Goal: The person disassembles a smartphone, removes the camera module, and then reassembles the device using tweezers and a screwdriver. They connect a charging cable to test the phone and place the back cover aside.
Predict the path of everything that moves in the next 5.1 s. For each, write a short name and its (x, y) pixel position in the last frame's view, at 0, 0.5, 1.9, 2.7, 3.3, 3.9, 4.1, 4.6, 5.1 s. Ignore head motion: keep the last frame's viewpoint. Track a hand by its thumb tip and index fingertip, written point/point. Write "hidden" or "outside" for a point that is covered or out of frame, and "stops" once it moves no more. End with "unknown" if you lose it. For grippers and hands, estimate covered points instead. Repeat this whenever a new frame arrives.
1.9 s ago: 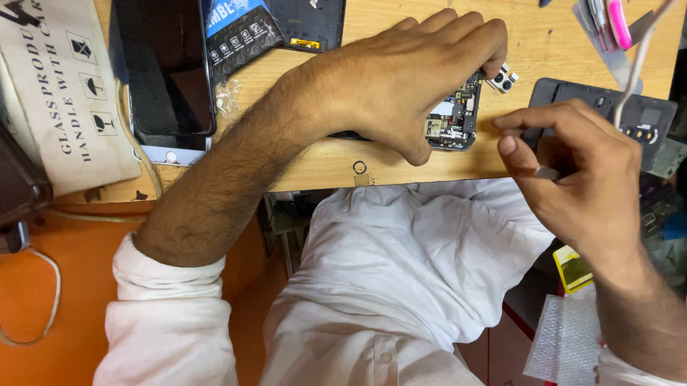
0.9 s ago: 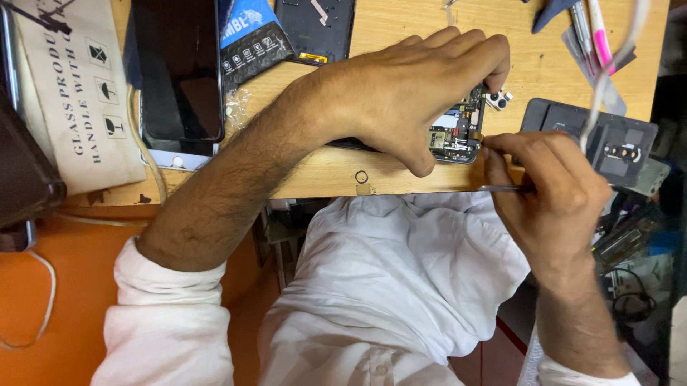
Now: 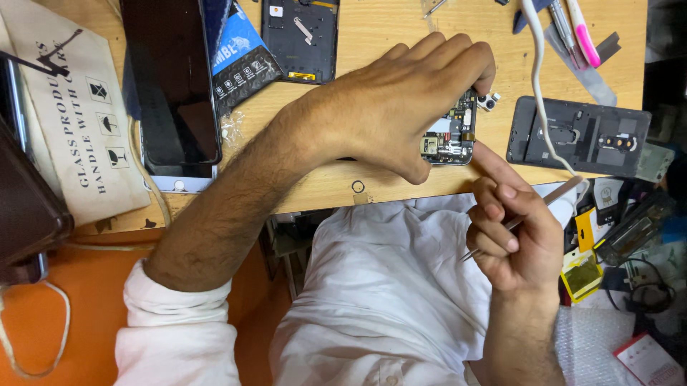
opened black smartphone with exposed circuit board: (408, 129) (394, 137) (396, 137) (390, 141) (394, 141) (391, 143) (393, 144) stops
metal tweezers: (522, 218) (477, 217) (481, 227) (471, 216) (483, 217) (486, 227) (501, 239) (512, 166) (524, 79)
left hand: (414, 166)/(477, 88) (403, 176)/(470, 112) (413, 175)/(476, 109) (410, 190)/(461, 150) (418, 191)/(465, 150) (414, 189)/(463, 155) (420, 187)/(468, 154) (453, 77)/(462, 61) (440, 62)/(443, 58)
right hand: (510, 189)/(472, 147) (446, 210)/(464, 163) (469, 220)/(455, 167) (437, 211)/(458, 171) (449, 212)/(457, 169) (465, 200)/(478, 184) (483, 204)/(488, 200) (580, 103)/(601, 84) (487, 110)/(500, 74)

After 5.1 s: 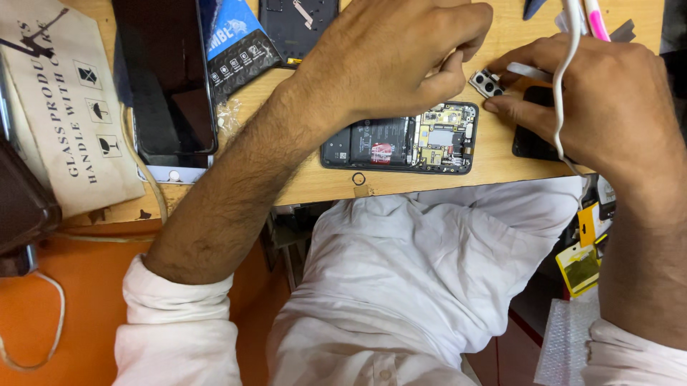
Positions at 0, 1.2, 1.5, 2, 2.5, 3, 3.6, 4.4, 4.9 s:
opened black smartphone with exposed circuit board: (399, 137) (390, 133) (390, 137) (390, 135) (384, 136) stops
small silver camera module: (486, 84) (491, 65) (575, 55) (447, 148) (450, 135) (436, 134) (425, 134) (419, 138) (435, 137)
metal tweezers: (530, 72) (523, 45) (660, 43) (494, 184) (492, 174) (477, 161) (472, 163) (486, 156) (514, 126)
left hand: (445, 53)/(448, 49) (436, 123)/(464, 113) (442, 116)/(466, 88) (449, 125)/(470, 96) (451, 101)/(458, 100) (458, 92)/(468, 95) (459, 90)/(463, 100) (458, 98)/(465, 103) (456, 102)/(462, 103)
right hand: (491, 104)/(506, 67) (498, 87)/(510, 40) (573, 89)/(599, 47) (469, 172)/(469, 138) (476, 159)/(470, 134) (472, 152)/(454, 130) (462, 146)/(448, 127) (458, 144)/(458, 122) (463, 138)/(476, 128)

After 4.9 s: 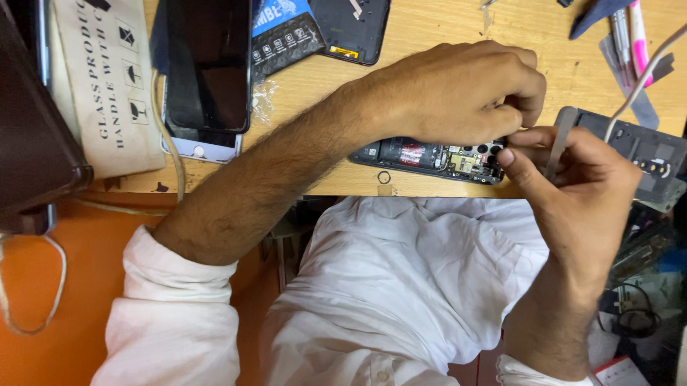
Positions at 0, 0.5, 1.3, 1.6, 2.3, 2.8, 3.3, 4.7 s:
small silver camera module: (485, 149) (500, 139) (496, 143) (495, 145) (484, 150) (480, 147) (480, 149) (483, 152)
metal tweezers: (558, 147) (556, 146) (556, 155) (553, 158) (527, 189) (611, 215) (601, 187) (585, 186)
left hand: (505, 117)/(509, 119) (491, 139)/(516, 121) (494, 132)/(516, 120) (491, 138)/(513, 122) (487, 135)/(508, 121) (487, 135)/(508, 120) (487, 136)/(509, 124) (480, 134)/(514, 128)
right hand: (503, 152)/(518, 145) (504, 149)/(522, 145) (504, 150)/(521, 148) (505, 146)/(521, 146) (503, 169)/(510, 153) (574, 188)/(568, 178) (546, 174)/(598, 178) (531, 164)/(568, 177)

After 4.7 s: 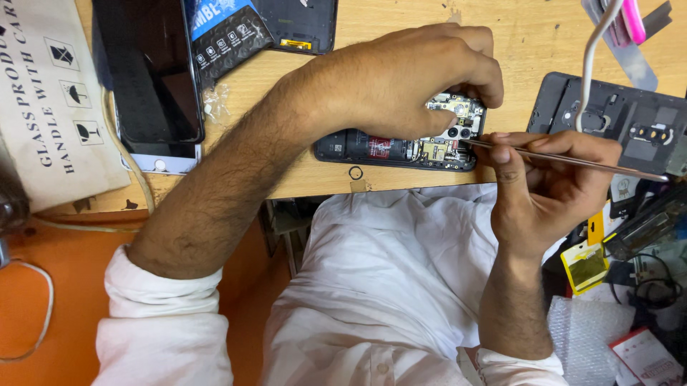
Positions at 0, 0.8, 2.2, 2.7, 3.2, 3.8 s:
opened black smartphone with exposed circuit board: (399, 132) (398, 132) (444, 113) (511, 72) (536, 79) (560, 77)
small silver camera module: (453, 133) (469, 122) (469, 122) (548, 49) (563, 54) (568, 68)
metal tweezers: (566, 160) (478, 208) (538, 174) (605, 123) (579, 136) (571, 155)
left hand: (448, 115)/(482, 105) (458, 116)/(477, 96) (541, 71)/(549, 51) (590, 3)/outside (588, 31)/outside (587, 58)/(599, 16)
right hand: (507, 141)/(548, 151) (480, 192)/(477, 170) (504, 149)/(520, 126) (581, 86)/(579, 90) (555, 96)/(589, 68) (572, 98)/(591, 76)

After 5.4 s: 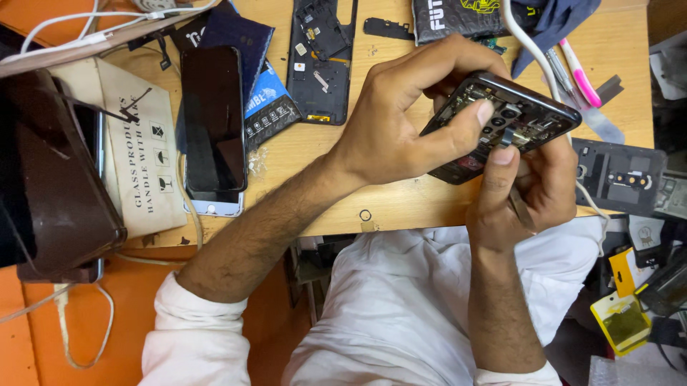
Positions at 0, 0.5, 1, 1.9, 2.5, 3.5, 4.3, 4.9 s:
opened black smartphone with exposed circuit board: (495, 127) (494, 125) (495, 125) (496, 127) (498, 129) (481, 130) (470, 123) (457, 124)
small silver camera module: (499, 120) (500, 120) (500, 120) (502, 121) (503, 124) (495, 118) (489, 98) (486, 96)
metal tweezers: (521, 209) (521, 213) (522, 215) (523, 214) (524, 217) (523, 214) (506, 205) (496, 169)
left hand: (477, 115)/(495, 75) (479, 121)/(493, 73) (476, 123)/(483, 83) (471, 128)/(497, 78) (480, 132)/(503, 82) (469, 124)/(497, 68) (472, 127)/(481, 35) (461, 126)/(471, 37)
right hand: (510, 149)/(533, 122) (509, 149)/(534, 124) (509, 146)/(533, 121) (513, 147)/(536, 122) (514, 149)/(541, 125) (503, 145)/(524, 117) (491, 137)/(530, 129) (492, 113)/(507, 100)

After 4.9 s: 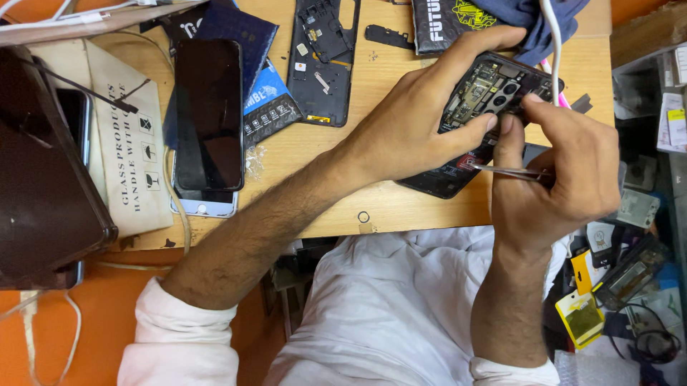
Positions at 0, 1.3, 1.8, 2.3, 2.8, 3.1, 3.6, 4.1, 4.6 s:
opened black smartphone with exposed circuit board: (478, 125) (472, 138) (468, 140) (474, 140) (477, 143) (474, 144) (464, 141) (454, 137) (452, 135)
small silver camera module: (500, 100) (498, 111) (500, 114) (501, 113) (503, 118) (504, 119) (497, 119) (477, 119) (477, 117)
metal tweezers: (513, 172) (518, 160) (525, 156) (520, 172) (522, 173) (528, 163) (518, 160) (523, 191) (515, 178)
left hand: (479, 127)/(503, 39) (479, 135)/(495, 41) (482, 140)/(498, 44) (482, 137)/(496, 40) (484, 143)/(510, 44) (486, 145)/(513, 46) (491, 138)/(509, 49) (488, 125)/(499, 73) (488, 124)/(496, 76)
right hand: (510, 116)/(531, 105) (526, 117)/(526, 106) (538, 120)/(539, 109) (528, 132)/(531, 108) (523, 124)/(537, 114) (534, 118)/(541, 112) (530, 109)/(537, 109) (517, 132)/(525, 125) (512, 122)/(524, 116)

